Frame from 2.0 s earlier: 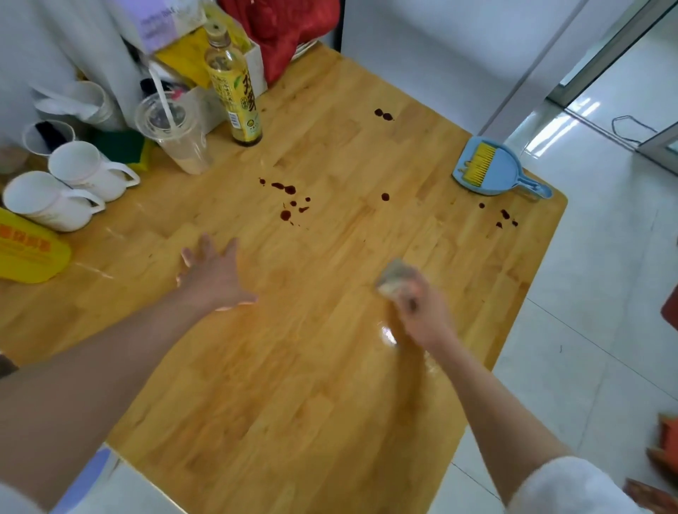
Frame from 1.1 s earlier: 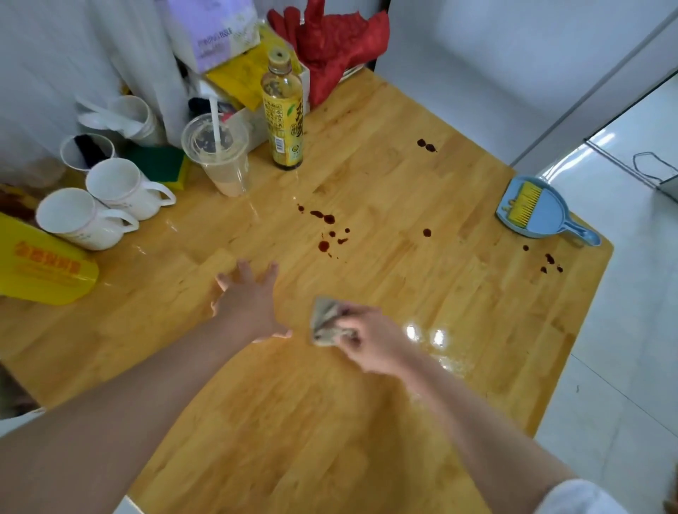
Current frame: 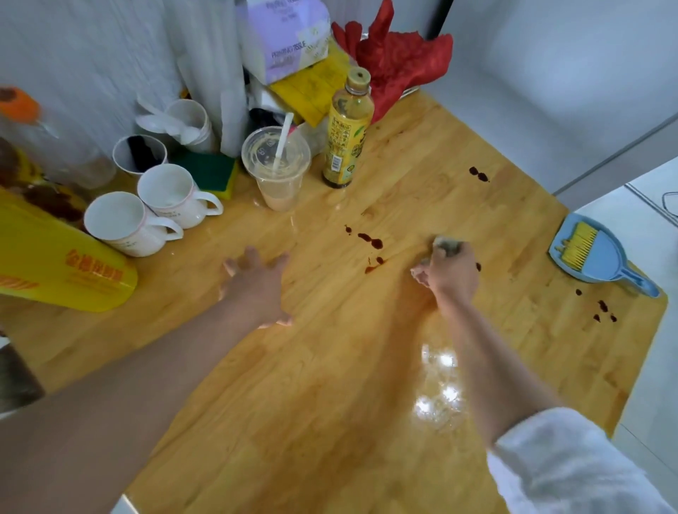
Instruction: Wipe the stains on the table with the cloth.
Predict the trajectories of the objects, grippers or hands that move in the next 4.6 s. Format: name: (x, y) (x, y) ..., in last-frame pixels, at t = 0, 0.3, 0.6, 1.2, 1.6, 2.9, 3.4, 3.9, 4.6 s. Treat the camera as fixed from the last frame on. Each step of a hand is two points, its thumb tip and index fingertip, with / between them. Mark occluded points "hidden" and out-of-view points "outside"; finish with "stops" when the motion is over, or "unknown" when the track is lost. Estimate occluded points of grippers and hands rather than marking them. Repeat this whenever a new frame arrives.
beige cloth: (442, 251) (357, 265) (339, 238) (343, 219) (348, 216) (341, 267) (472, 350) (529, 415) (547, 477)
clear plastic cup with lid and straw: (278, 167) (278, 167) (278, 167) (278, 167) (293, 159) (259, 180) stops
left hand: (293, 321)/(285, 250) (294, 318)/(286, 249) (293, 317)/(286, 249) (270, 221)/(253, 201) (306, 184)/(276, 102) (289, 237)/(276, 205) (390, 346)/(394, 308) (480, 426)/(470, 365) (485, 438)/(472, 366)
right hand: (444, 251)/(445, 248) (365, 274)/(355, 268) (335, 252)/(332, 247) (342, 225)/(339, 221) (343, 222)/(338, 222) (339, 296)/(330, 285) (466, 382)/(463, 371) (533, 449)/(524, 437) (569, 497)/(549, 484)

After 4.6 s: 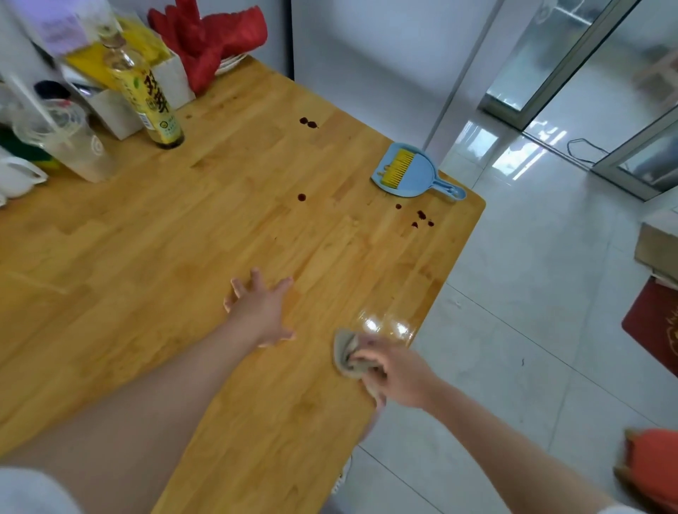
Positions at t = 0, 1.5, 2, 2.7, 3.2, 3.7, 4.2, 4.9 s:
beige cloth: (350, 353) (461, 217) (485, 201) (450, 182) (428, 193) (407, 171) (425, 209) (398, 209)
blue dustpan with yellow brush: (408, 172) (408, 172) (409, 165) (273, 264) (252, 273) stops
left hand: (296, 331)/(289, 276) (406, 196)/(408, 187) (402, 188)/(410, 190) (257, 297)/(264, 303) (345, 258)/(336, 232) (343, 268)/(330, 215) (343, 270)/(330, 216) (344, 268)/(314, 212)
right hand: (368, 365)/(351, 358) (464, 215)/(463, 218) (485, 200)/(492, 202) (456, 181)/(456, 182) (422, 199)/(425, 198) (405, 183)/(397, 169) (427, 225)/(421, 218) (401, 221)/(395, 211)

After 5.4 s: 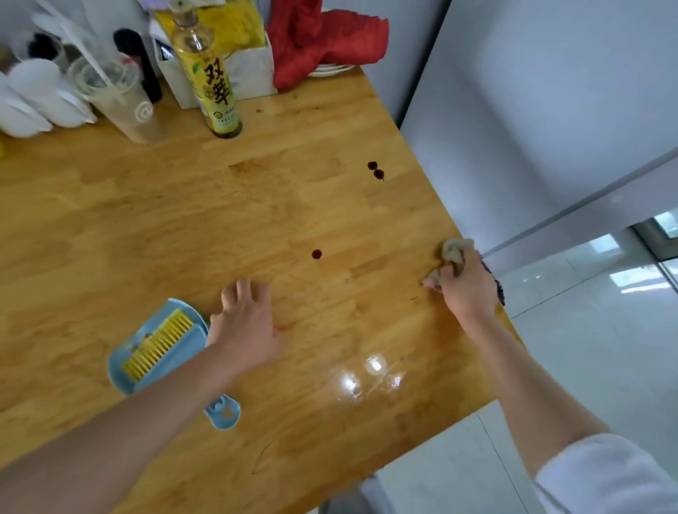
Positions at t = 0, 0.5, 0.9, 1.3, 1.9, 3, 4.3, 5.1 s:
beige cloth: (452, 255) (424, 248) (330, 262) (286, 273) (474, 274) (436, 192) (339, 174) (267, 168)
left hand: (283, 329)/(264, 289) (261, 265)/(250, 200) (260, 265)/(252, 200) (260, 264)/(251, 200) (260, 264)/(252, 200) (260, 217)/(230, 161) (264, 208)/(227, 153) (262, 210)/(228, 154)
right hand: (448, 268)/(452, 254) (418, 259)/(422, 244) (334, 274)/(325, 262) (294, 286)/(283, 278) (461, 285)/(468, 274) (431, 197)/(438, 191) (342, 185)/(335, 174) (278, 177)/(266, 174)

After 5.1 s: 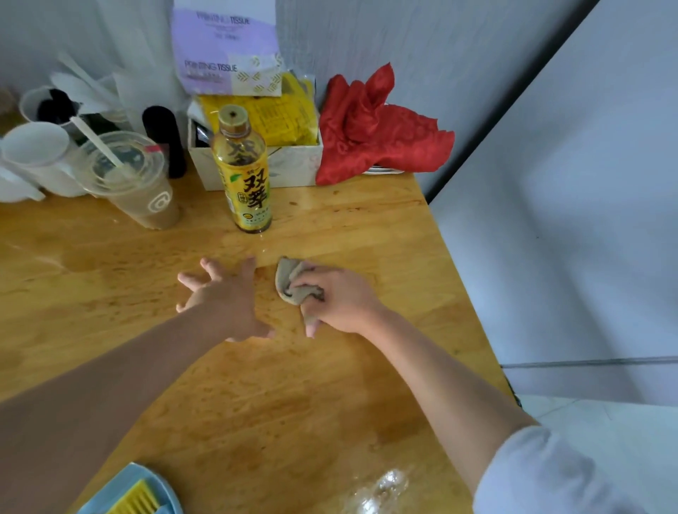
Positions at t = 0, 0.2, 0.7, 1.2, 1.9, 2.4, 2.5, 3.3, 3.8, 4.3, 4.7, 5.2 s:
beige cloth: (293, 281) (376, 205) (327, 196) (315, 231) (273, 277) (320, 273) (289, 285) (302, 312) (323, 307) (287, 294) (268, 320) (274, 323)
blue dustpan with yellow brush: (133, 495) (133, 495) (133, 495) (133, 495) (133, 495) (133, 495) (133, 495) (121, 488) (207, 383) (230, 349) (244, 338) (239, 350)
left hand: (280, 331)/(250, 252) (280, 330)/(252, 251) (279, 328)/(251, 249) (278, 333)/(229, 247) (276, 333)/(217, 254) (185, 384)/(92, 355) (193, 419)/(96, 384) (166, 501)/(172, 420) (232, 445)/(212, 368) (237, 424)/(170, 316) (248, 405)/(203, 295) (246, 415)/(200, 309)
right hand: (306, 296)/(291, 286) (378, 216)/(376, 207) (331, 202)/(324, 190) (319, 237)/(313, 242) (295, 264)/(284, 284) (319, 278)/(323, 261) (293, 290)/(296, 267) (319, 307)/(300, 318) (341, 300)/(336, 315) (294, 287)/(289, 294) (275, 303)/(262, 311) (291, 309)/(278, 327)

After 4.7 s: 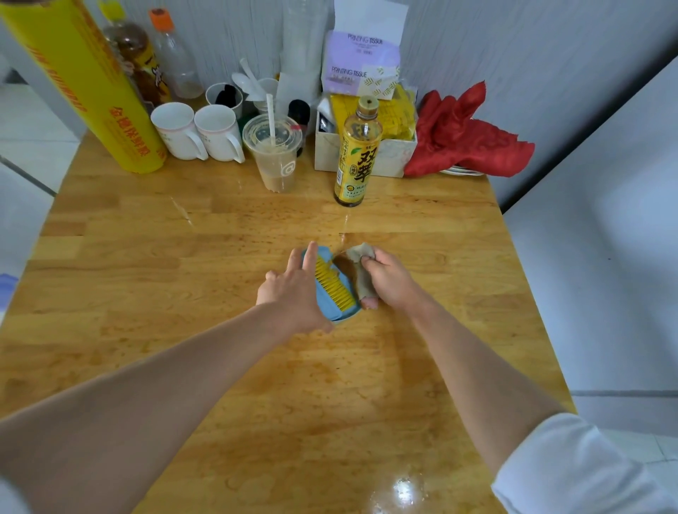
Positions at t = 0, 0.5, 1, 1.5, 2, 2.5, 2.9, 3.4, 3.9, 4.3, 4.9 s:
beige cloth: (357, 268) (364, 268) (349, 280) (405, 300) (468, 262) (449, 189) (474, 192) (439, 237) (473, 353) (482, 307) (482, 306)
blue dustpan with yellow brush: (329, 286) (327, 292) (221, 346) (158, 378) stops
left hand: (333, 330)/(313, 238) (330, 338)/(309, 249) (239, 395)/(195, 298) (228, 395)/(177, 299) (362, 257)/(324, 208) (363, 255)/(321, 204) (364, 252)/(324, 201) (365, 256)/(323, 203) (398, 311)/(370, 263) (407, 311)/(375, 261) (399, 309)/(371, 258)
right hand: (365, 256)/(353, 260) (378, 260)/(367, 271) (362, 269)/(354, 278) (423, 289)/(408, 298) (473, 257)/(466, 255) (459, 198)/(452, 189) (483, 202)/(474, 194) (452, 247)/(432, 238) (489, 365)/(461, 352) (491, 315)/(471, 301) (489, 316)/(471, 305)

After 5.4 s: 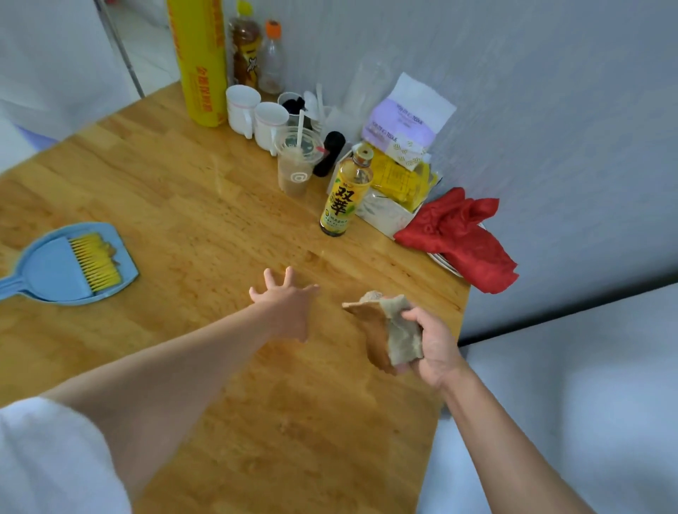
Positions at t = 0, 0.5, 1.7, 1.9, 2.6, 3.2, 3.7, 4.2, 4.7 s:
beige cloth: (386, 330) (384, 325) (402, 344) (440, 336) (445, 288) (445, 288) (364, 255) (281, 254) (395, 291)
yellow-labelled tea bottle with beige cap: (346, 193) (346, 193) (346, 193) (346, 193) (346, 193) (348, 190) (323, 188) (277, 180) (351, 191)
left hand: (306, 338)/(318, 286) (358, 319)/(349, 328) (404, 324)/(406, 328) (381, 302)/(365, 287) (345, 309)/(331, 257) (352, 218)/(309, 191) (333, 215)/(313, 195) (293, 207)/(266, 189) (363, 215)/(339, 198)
right hand: (400, 315)/(383, 304) (407, 321)/(415, 282) (407, 331)/(390, 322) (438, 330)/(442, 323) (444, 287)/(446, 298) (442, 294)/(446, 297) (368, 267)/(361, 264) (291, 267)/(280, 253) (401, 303)/(398, 290)

